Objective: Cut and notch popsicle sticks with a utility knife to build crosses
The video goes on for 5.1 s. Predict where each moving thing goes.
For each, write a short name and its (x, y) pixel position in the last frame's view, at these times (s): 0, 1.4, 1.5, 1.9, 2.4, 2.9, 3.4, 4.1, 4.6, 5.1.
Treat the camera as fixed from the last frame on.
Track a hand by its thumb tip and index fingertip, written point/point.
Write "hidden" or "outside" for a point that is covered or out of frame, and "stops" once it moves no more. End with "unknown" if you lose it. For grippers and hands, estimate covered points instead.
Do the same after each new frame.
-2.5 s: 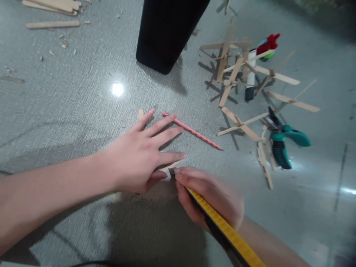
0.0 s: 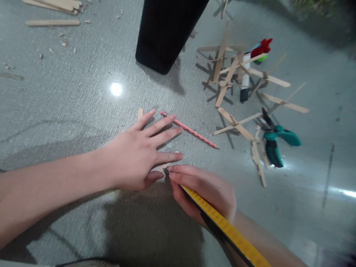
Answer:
yellow and black utility knife: (218, 222) (269, 210) (270, 210) (272, 210) (278, 208) (255, 207) (236, 216) (219, 222) (213, 216) (213, 215)
wooden popsicle stick: (160, 168) (168, 160) (168, 160) (172, 162) (174, 160) (165, 167) (161, 168) (161, 169) (163, 167) (164, 166)
left hand: (162, 175)/(182, 155) (170, 190)/(158, 168) (169, 174)/(162, 165) (162, 163)/(161, 167) (163, 184)/(174, 169) (167, 180)/(185, 152) (169, 181)/(184, 153) (168, 180)/(182, 153) (167, 178)/(183, 154) (165, 177)/(182, 154)
right hand: (177, 183)/(169, 181) (201, 176)/(202, 177) (203, 177)/(202, 179) (204, 177)/(204, 177) (208, 174)/(207, 173) (188, 173)/(187, 173) (177, 176)/(175, 176) (174, 178)/(170, 179) (178, 179)/(166, 178) (184, 185)/(169, 185)

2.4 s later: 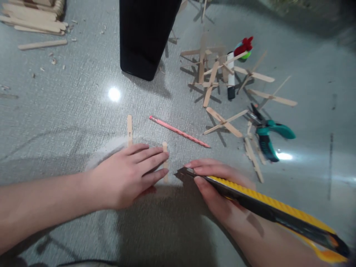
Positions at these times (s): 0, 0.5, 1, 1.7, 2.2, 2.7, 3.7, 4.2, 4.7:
yellow and black utility knife: (259, 205) (239, 206) (220, 216) (204, 222) (198, 217) (199, 216) (200, 215) (198, 213) (203, 220)
wooden popsicle stick: (166, 163) (157, 171) (153, 172) (154, 173) (156, 170) (157, 170) (154, 168) stops
left hand: (156, 188)/(166, 172) (160, 183)/(175, 155) (161, 184)/(174, 156) (160, 183)/(173, 156) (160, 182)/(174, 157) (158, 181)/(173, 157) (155, 180)/(174, 157) (155, 180)/(174, 158) (155, 177)/(173, 157)
right hand: (196, 175)/(193, 175) (179, 175)/(176, 176) (168, 179)/(165, 179) (165, 181)/(159, 183) (168, 182)/(153, 182) (174, 187)/(158, 188) (177, 189)/(160, 181) (176, 187)/(158, 180) (178, 192)/(161, 186)

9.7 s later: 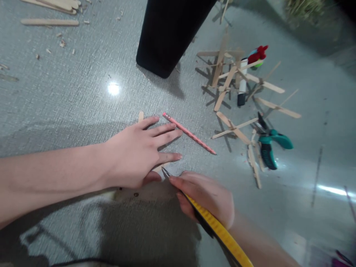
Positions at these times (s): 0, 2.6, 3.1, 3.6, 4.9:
yellow and black utility knife: (210, 222) (227, 212) (208, 199) (238, 203) (182, 191)
wooden popsicle stick: (160, 168) (169, 159) (174, 157) stops
left hand: (161, 176)/(180, 157) (160, 170)/(159, 170) (165, 167)/(164, 166) (158, 168)/(161, 164) (155, 169)/(163, 160)
right hand: (180, 190)/(166, 180) (190, 191)/(196, 171) (192, 190)/(185, 165) (253, 216)/(236, 150) (188, 214)/(188, 185)

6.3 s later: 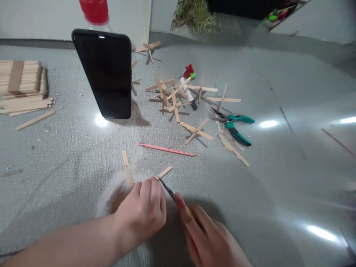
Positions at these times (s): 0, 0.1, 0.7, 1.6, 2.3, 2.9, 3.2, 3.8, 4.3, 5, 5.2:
yellow and black utility knife: (175, 199) (176, 199) (178, 199) (178, 200) (178, 199) (177, 205) (177, 201) (178, 202) (204, 204) (216, 193) (219, 191)
wooden popsicle stick: (160, 176) (160, 176) (161, 175) (162, 175) (164, 176) (162, 177) (162, 176) (164, 177) (166, 178) (183, 204) (186, 204)
left hand: (156, 192)/(159, 180) (157, 192)/(159, 181) (156, 188)/(158, 179) (155, 187)/(157, 179) (157, 187)/(160, 180) (158, 189)/(160, 180) (158, 189)/(160, 181) (157, 186)/(158, 181) (158, 191)/(162, 183) (170, 220)/(177, 206) (171, 215)/(179, 205)
right hand: (190, 225)/(180, 197) (190, 224)/(179, 197) (189, 225)/(183, 197) (191, 226)/(185, 199) (189, 224)/(182, 197) (189, 230)/(183, 204) (186, 225)/(180, 199) (192, 227)/(184, 201) (209, 216)/(201, 192) (200, 203)/(200, 198) (202, 202)/(202, 197)

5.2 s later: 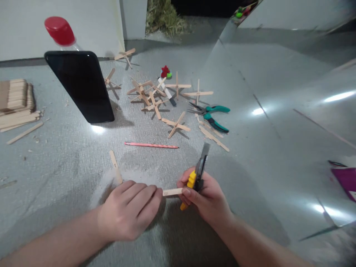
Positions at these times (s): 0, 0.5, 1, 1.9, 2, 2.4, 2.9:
yellow and black utility knife: (196, 177) (195, 175) (191, 173) (176, 182) (175, 188) (163, 188) (161, 184)
wooden popsicle stick: (168, 192) (167, 186) (158, 176) (150, 172) (149, 173) (151, 171) (151, 169)
left hand: (153, 202)/(160, 193) (155, 193)/(159, 190) (148, 180)/(153, 182) (140, 183)/(146, 177) (141, 184)/(146, 179) (138, 181)/(142, 183) (140, 179)/(141, 182)
right hand: (182, 188)/(184, 184) (180, 186)/(181, 179) (183, 184)/(179, 175) (177, 194)/(174, 171) (178, 199)/(171, 177) (176, 209)/(162, 187) (174, 209)/(160, 186)

